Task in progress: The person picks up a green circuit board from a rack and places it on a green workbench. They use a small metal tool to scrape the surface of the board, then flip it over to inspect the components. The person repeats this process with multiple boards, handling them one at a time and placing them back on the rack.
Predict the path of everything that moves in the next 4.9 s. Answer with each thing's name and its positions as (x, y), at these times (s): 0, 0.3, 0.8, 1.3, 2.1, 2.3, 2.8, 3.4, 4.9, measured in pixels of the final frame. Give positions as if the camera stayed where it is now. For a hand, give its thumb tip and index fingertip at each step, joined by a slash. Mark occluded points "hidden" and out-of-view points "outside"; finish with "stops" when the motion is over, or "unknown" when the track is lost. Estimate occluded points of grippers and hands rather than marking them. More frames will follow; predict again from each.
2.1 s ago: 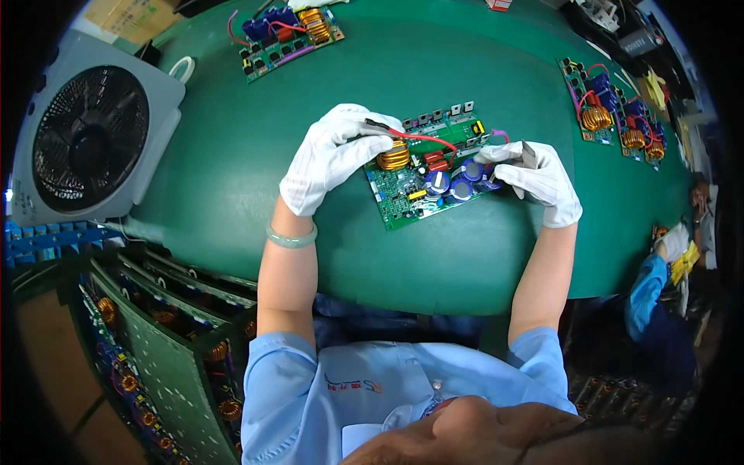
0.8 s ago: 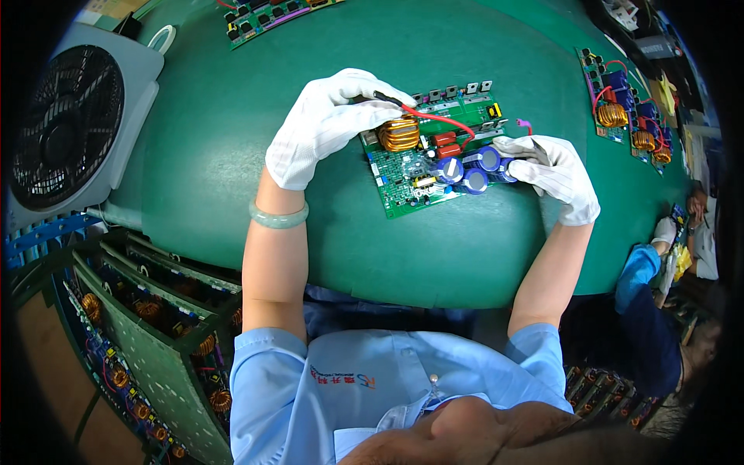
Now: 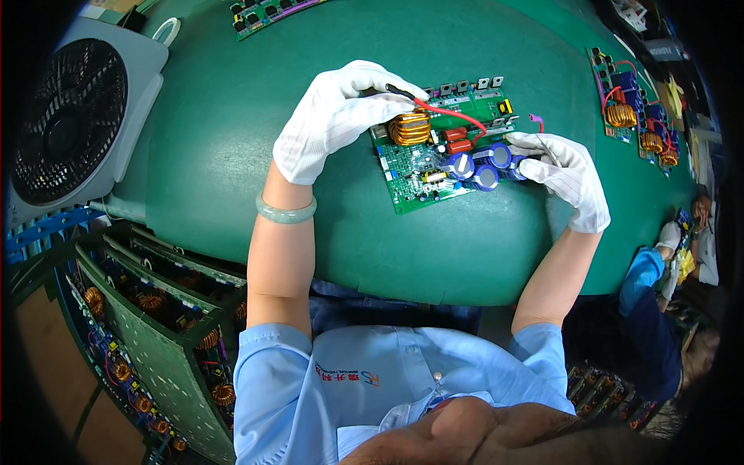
green circuit board with copper coil and blue capacitors: (445, 145) (446, 147) (445, 146) (445, 147) (452, 149) (452, 166) (459, 143) (436, 138) (436, 135)
small metal scraper blade: (548, 151) (546, 160) (537, 158) (537, 157) (541, 157) (548, 138) (560, 99) (532, 100) (524, 93)
left hand: (393, 108)/(410, 100) (393, 109)/(409, 99) (403, 110)/(413, 94) (399, 110)/(410, 96) (420, 149)/(442, 117) (419, 160)/(439, 127) (403, 124)/(424, 121) (359, 106)/(386, 103) unknown
right hand: (520, 168)/(511, 140) (519, 179)/(512, 149) (516, 189)/(509, 147) (513, 188)/(508, 148) (512, 188)/(507, 145) (526, 197)/(525, 143) (532, 104)/(517, 94) (519, 112)/(497, 104) (507, 117)/(488, 100)

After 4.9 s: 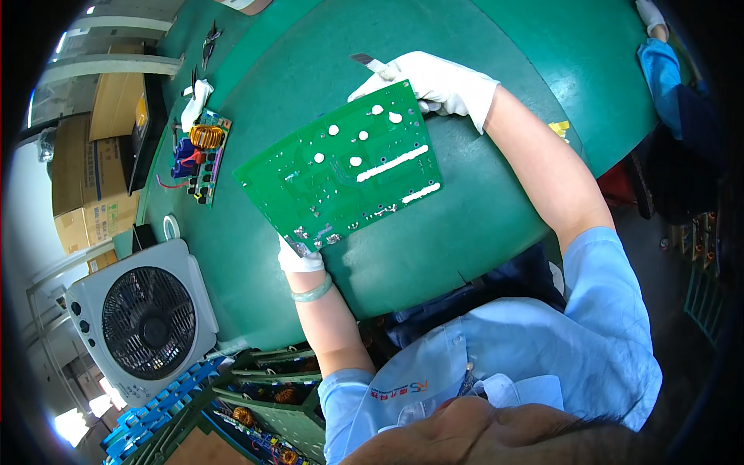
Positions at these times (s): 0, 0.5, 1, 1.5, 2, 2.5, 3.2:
green circuit board with copper coil and blue capacitors: (345, 169) (344, 169) (344, 167) (346, 167) (349, 165) (355, 164) (367, 157)
small metal scraper blade: (372, 64) (369, 62) (370, 62) (375, 59) (381, 60) (388, 55) (397, 51)
right hand: (378, 99)/(359, 101) (382, 100)/(360, 101) (367, 74)/(360, 99) (368, 72)/(362, 96) (374, 74)/(368, 94) (381, 75)/(375, 91) (388, 77)/(379, 87)

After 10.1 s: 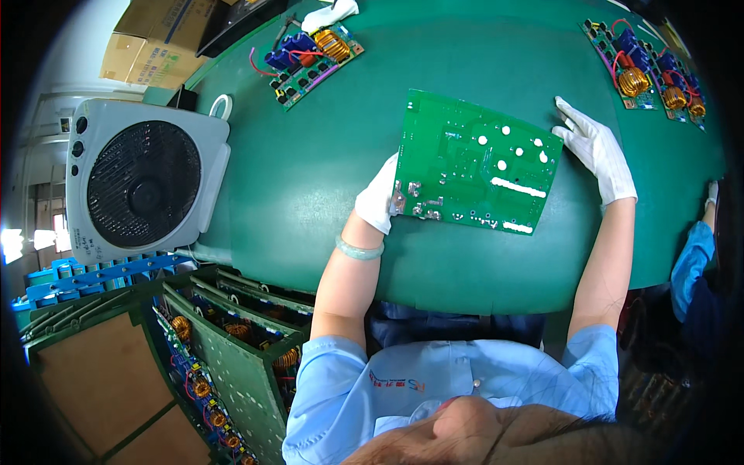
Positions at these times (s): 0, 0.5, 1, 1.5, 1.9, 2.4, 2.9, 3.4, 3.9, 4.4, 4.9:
green circuit board with copper coil and blue capacitors: (474, 163) (473, 165) (462, 169) (455, 169) (449, 166) (449, 166) (449, 166) (458, 168) (401, 132) (440, 148) (446, 149)
left hand: (415, 147)/(432, 148) (412, 151)/(429, 150) (397, 151)/(417, 147) (389, 152)/(404, 146) (383, 150)/(399, 143) (385, 149)/(400, 142) (383, 152)/(399, 145) (390, 157)/(406, 149) (351, 146)/(374, 133) (424, 156)/(420, 161) (452, 171)/(441, 167)

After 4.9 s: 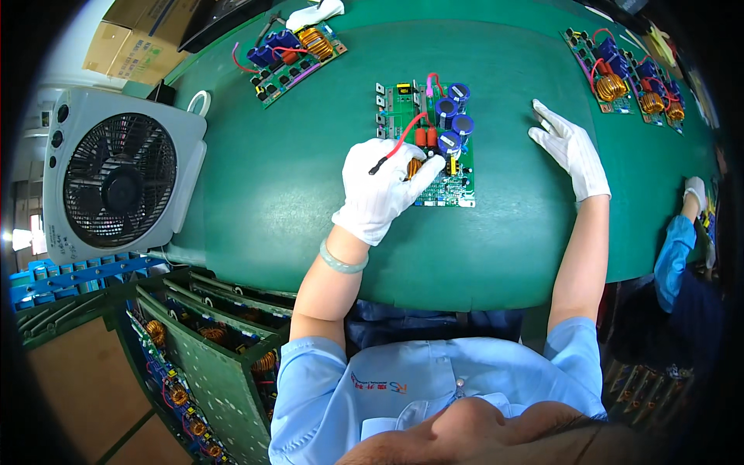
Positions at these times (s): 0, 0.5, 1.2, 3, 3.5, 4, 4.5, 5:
green circuit board with copper coil and blue capacitors: (427, 145) (428, 131) (450, 143) (476, 179) (477, 182) (475, 182) (476, 188) (484, 180)
small metal scraper blade: (543, 121) (560, 98) hidden (549, 141) (548, 144) hidden hidden hidden
left hand: (432, 167)/(421, 163) (438, 175)/(431, 137) (416, 157)/(376, 80) (438, 187)/(447, 127) (417, 137)/(421, 105) (431, 212)/(420, 108) (454, 222)/(453, 129) (480, 221)/(463, 114)
right hand: (534, 133)/(536, 105) (542, 105)/(548, 92) (488, 188)/(492, 134) (533, 201)/(518, 145) (532, 203)/(517, 149) (528, 198)/(512, 147) (522, 200)/(510, 152) (513, 198)/(504, 152)

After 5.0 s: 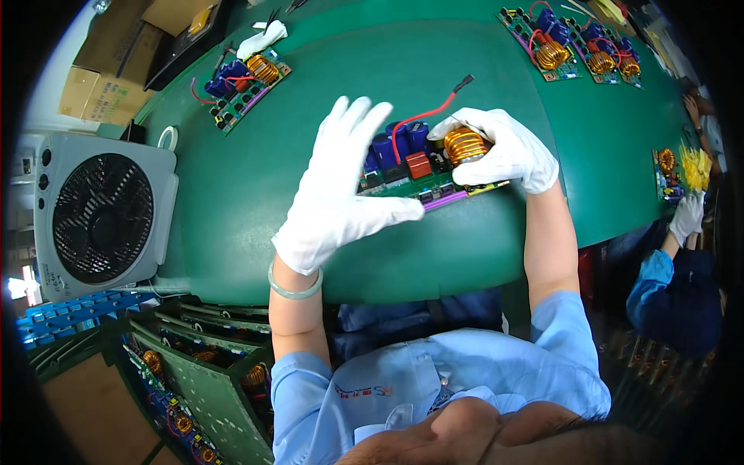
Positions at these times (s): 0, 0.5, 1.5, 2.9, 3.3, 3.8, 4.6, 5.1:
green circuit board with copper coil and blue capacitors: (421, 169) (430, 167) (424, 158) (370, 172) (363, 181) (347, 222) (233, 337) outside
left hand: (422, 208)/(388, 110) (429, 181)/(399, 104) (432, 175)/(419, 102) (403, 215)/(385, 203) (395, 212)/(384, 200) (324, 275)/(322, 244) (273, 383)/(244, 374) outside
right hand: (454, 180)/(442, 138) (441, 177)/(435, 137) (435, 174)/(440, 132) (431, 124)/(425, 120) (440, 92)/(437, 96) (417, 118)/(436, 120) (422, 108)/(436, 112) (431, 91)/(440, 95)

